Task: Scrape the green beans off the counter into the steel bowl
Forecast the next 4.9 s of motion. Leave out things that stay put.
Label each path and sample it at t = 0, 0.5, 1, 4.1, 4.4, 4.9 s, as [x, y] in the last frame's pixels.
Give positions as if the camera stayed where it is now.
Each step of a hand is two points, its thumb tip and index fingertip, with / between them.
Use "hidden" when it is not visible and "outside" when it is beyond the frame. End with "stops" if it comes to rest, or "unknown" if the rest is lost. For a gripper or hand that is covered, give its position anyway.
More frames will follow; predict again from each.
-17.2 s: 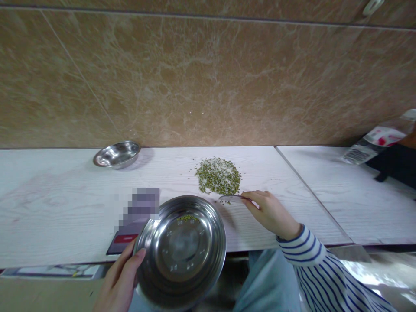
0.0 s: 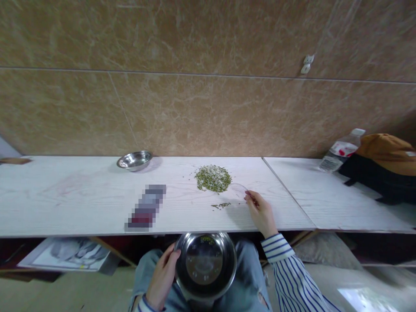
clear plastic scraper: [239, 191] [237, 193] [239, 193] [215, 210] [212, 212] [211, 211]
small bunch of green beans: [222, 205] [222, 205] [222, 205] [213, 216] [211, 219] [209, 221]
right hand: [246, 196]/[243, 194] [244, 197]/[241, 196] [246, 198]/[244, 196] [224, 215]/[220, 212] [221, 218]/[217, 215] [220, 217]/[216, 213]

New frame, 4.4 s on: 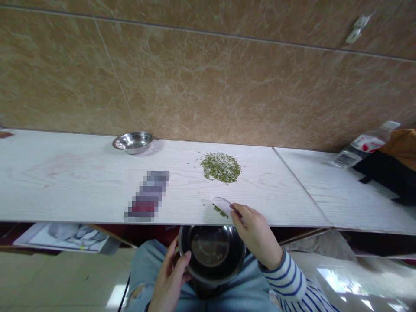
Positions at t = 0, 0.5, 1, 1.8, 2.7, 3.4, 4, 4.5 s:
clear plastic scraper: [222, 205] [221, 204] [217, 207] [211, 205] [214, 217] stops
small bunch of green beans: [220, 211] [218, 213] [215, 215] [216, 214] [217, 220] stops
right hand: [233, 212]/[228, 208] [232, 211]/[227, 206] [230, 212]/[224, 208] [223, 202]/[217, 202] [226, 214]/[220, 213] [229, 213]/[224, 211] [230, 215]/[225, 214] [229, 219]/[224, 217]

